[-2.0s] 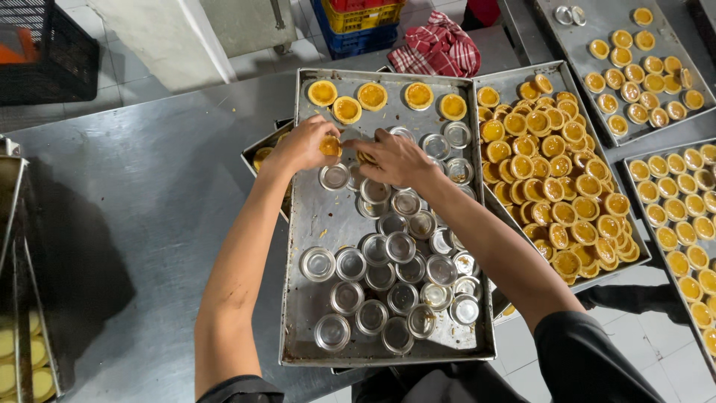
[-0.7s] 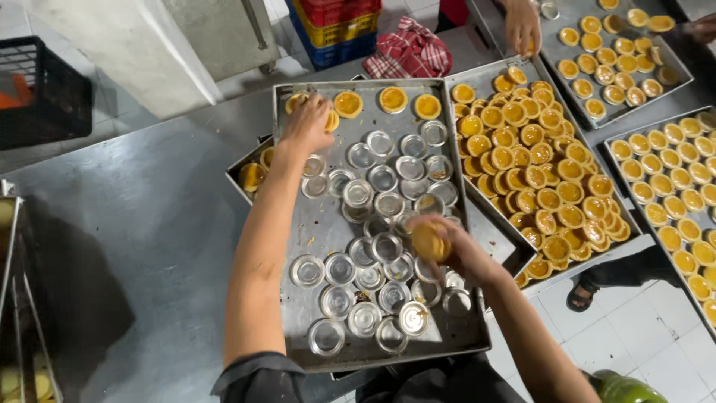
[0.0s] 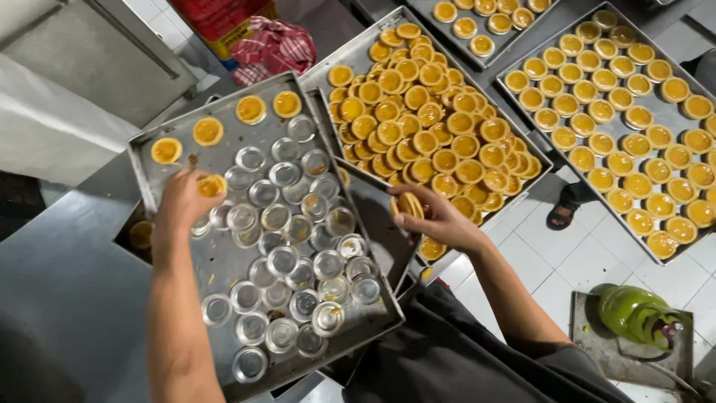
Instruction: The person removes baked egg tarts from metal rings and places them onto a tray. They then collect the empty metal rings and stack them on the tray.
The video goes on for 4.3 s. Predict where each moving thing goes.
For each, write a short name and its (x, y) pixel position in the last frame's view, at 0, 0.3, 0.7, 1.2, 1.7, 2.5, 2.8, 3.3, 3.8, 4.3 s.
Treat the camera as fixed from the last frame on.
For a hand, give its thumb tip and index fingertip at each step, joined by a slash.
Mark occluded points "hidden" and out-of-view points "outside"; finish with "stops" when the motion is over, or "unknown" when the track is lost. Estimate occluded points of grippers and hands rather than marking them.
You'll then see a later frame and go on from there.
stack of egg tarts: (407, 208) (471, 144) (450, 104) (443, 107) (432, 115) (422, 150) hidden hidden hidden hidden
egg tart: (210, 187) (206, 179) (299, 229) (294, 256) (295, 261) (361, 203) (405, 127) (415, 69) (411, 69) (387, 62)
left hand: (225, 197)/(207, 178) (227, 185)/(201, 166) (309, 242)/(278, 222) (303, 271)/(275, 249) (305, 276)/(278, 254) (368, 219)/(348, 188) (413, 147)/(403, 109) (429, 99)/(431, 70) (413, 92)/(416, 60) (395, 78)/(386, 48)
right hand: (399, 218)/(393, 190) (456, 152)/(463, 130) (448, 115)/(442, 89) (439, 117)/(440, 93) (432, 132)/(425, 103) (416, 162)/(416, 146) (428, 201)/(424, 195) (470, 176)/(468, 172) (469, 164)/(465, 160) (470, 174)/(464, 168)

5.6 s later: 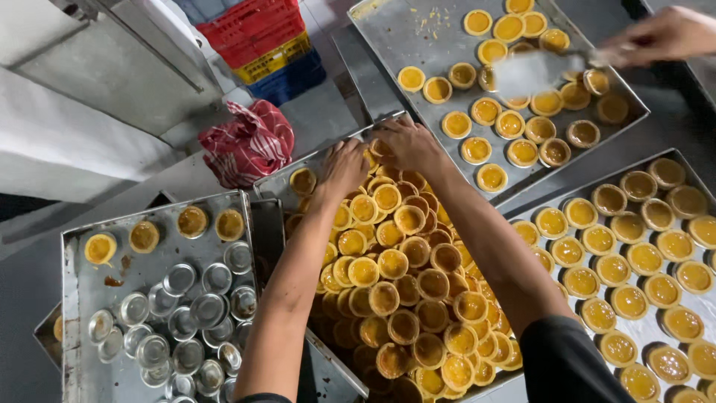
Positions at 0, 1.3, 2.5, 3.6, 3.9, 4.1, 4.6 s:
egg tart: (143, 236) (143, 236) (78, 286) outside outside outside outside
metal tart ring: hidden hidden (84, 285) outside outside outside outside
left hand: (367, 161)/(366, 148) (278, 206)/(279, 178) (92, 302)/(100, 270) outside outside outside outside
right hand: (379, 164)/(373, 135) (362, 179)/(358, 155) outside outside outside outside outside

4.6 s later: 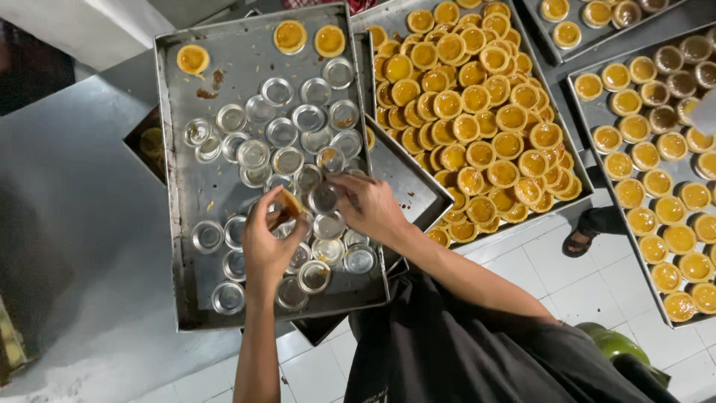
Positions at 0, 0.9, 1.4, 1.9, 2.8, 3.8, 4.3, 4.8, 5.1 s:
egg tart: (288, 203) (456, 7) (435, 4) (427, 11) outside outside (436, 15) hidden hidden
left hand: (306, 218)/(284, 187) (432, 34)/(455, 12) (416, 33)/(430, 5) (406, 40)/(407, 25) (451, 21)/outside (442, 18)/outside (424, 8)/(419, 9) (420, 19)/(414, 5) (343, 33)/(333, 22)
right hand: (344, 199)/(329, 182) outside (475, 7)/outside (470, 14)/outside outside (470, 10)/outside (463, 12)/outside outside (375, 12)/outside

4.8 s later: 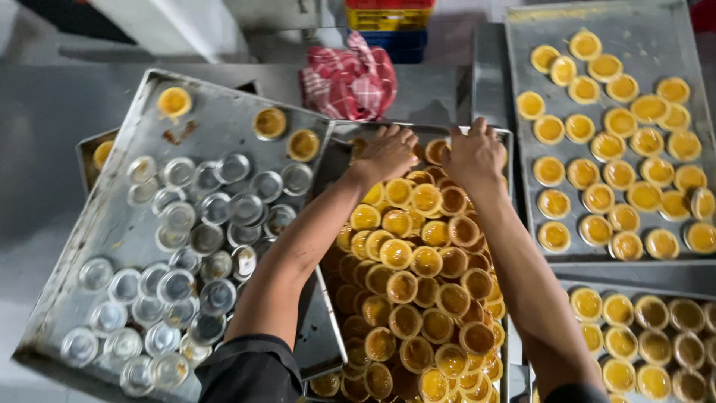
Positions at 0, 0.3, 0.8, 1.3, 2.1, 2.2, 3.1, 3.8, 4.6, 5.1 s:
egg tart: (270, 123) (270, 123) (272, 123) (246, 130) (242, 145) (242, 144) (231, 134) (259, 154) (254, 150) (306, 118)
egg tart: (302, 144) (302, 144) (300, 146) (286, 158) (288, 168) (287, 169) (475, 160) (476, 164) (469, 154) (483, 168)
metal tart ring: (270, 125) (270, 125) (273, 125) (249, 132) (246, 147) (246, 146) (238, 142) (227, 140) stops
left hand: (414, 157)/(416, 140) (320, 145)/(315, 132) (283, 138)/(260, 104) (251, 143)/(250, 118) (240, 159)/(233, 137) (240, 160)/(228, 135) (233, 154)/(227, 123) (257, 152)/(242, 123) (263, 167)/(251, 136) (327, 134)/(311, 96)
right hand: (443, 152)/(456, 137) (337, 156)/(338, 131) (301, 165)/(297, 122) (286, 160)/(289, 130) (300, 178)/(283, 162) (297, 180)/(280, 162) (463, 179)/(485, 153) (475, 181)/(488, 148) (481, 161)/(490, 145) (570, 181)/(570, 178)

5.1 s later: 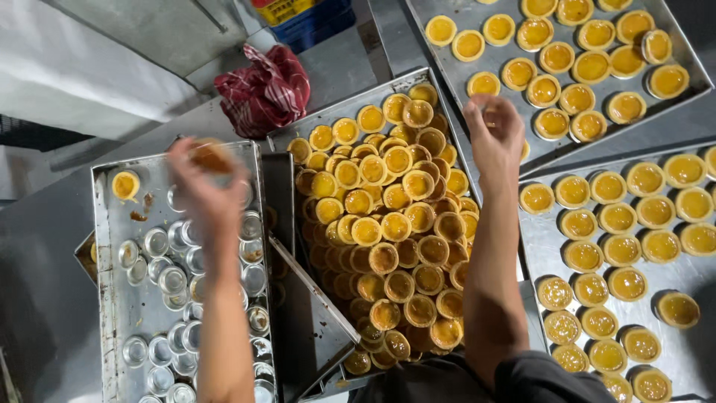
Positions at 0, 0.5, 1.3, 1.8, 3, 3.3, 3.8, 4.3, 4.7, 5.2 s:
egg tart: (210, 159) (383, 121) hidden hidden hidden hidden hidden hidden hidden hidden
egg tart: (125, 185) (125, 185) (125, 185) (138, 183) (328, 142) hidden hidden hidden hidden hidden
stack of metal tart rings: hidden hidden hidden hidden hidden hidden (174, 342) (109, 387) (155, 396) (185, 335)
stack of metal tart rings: hidden hidden hidden hidden hidden hidden (237, 345) (203, 332) (196, 345) (218, 316)
left hand: (240, 162)/(200, 140) (396, 134)/(385, 95) (162, 172)/(154, 147) (145, 184)/(127, 181) (333, 139)/(320, 103) (182, 224)/(169, 204) (218, 345)/(179, 330) (126, 379)/(90, 377) (160, 387)/(151, 364) (203, 349)/(175, 329)
right hand: (467, 104)/(470, 100) (483, 163)/(485, 158) (418, 204)/(423, 199) (373, 257)/(379, 247) (423, 267)/(423, 254) (391, 266)/(391, 253) (248, 357)/(237, 337) (213, 348)/(209, 330) (192, 373)/(184, 342) (224, 324)/(216, 302)

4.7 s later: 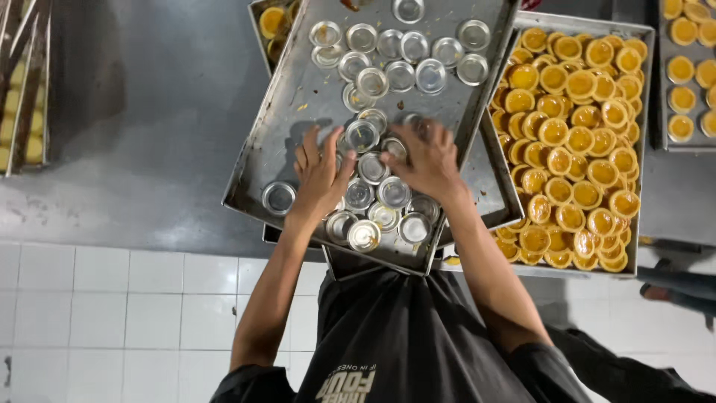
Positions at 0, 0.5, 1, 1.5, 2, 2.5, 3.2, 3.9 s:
stack of metal tart rings: (333, 162) (369, 125) (361, 188) (357, 192) (352, 173) (344, 224) (332, 210) (357, 216)
stack of metal tart rings: (414, 128) (402, 127) (388, 185) (386, 191) (422, 153) (393, 225) (412, 215) (410, 169)
left hand: (352, 152)/(344, 128) (379, 149)/(362, 115) (376, 197)/(357, 169) (367, 197)/(356, 177) (350, 166)/(350, 150) (355, 235)/(350, 202) (344, 226)/(337, 190) (360, 234)/(362, 205)
right hand: (386, 156)/(394, 123) (407, 136)/(410, 111) (385, 178)/(396, 158) (383, 189)/(390, 178) (418, 151)/(421, 140) (389, 221)/(394, 207) (412, 211)/(414, 198) (413, 165)/(418, 145)

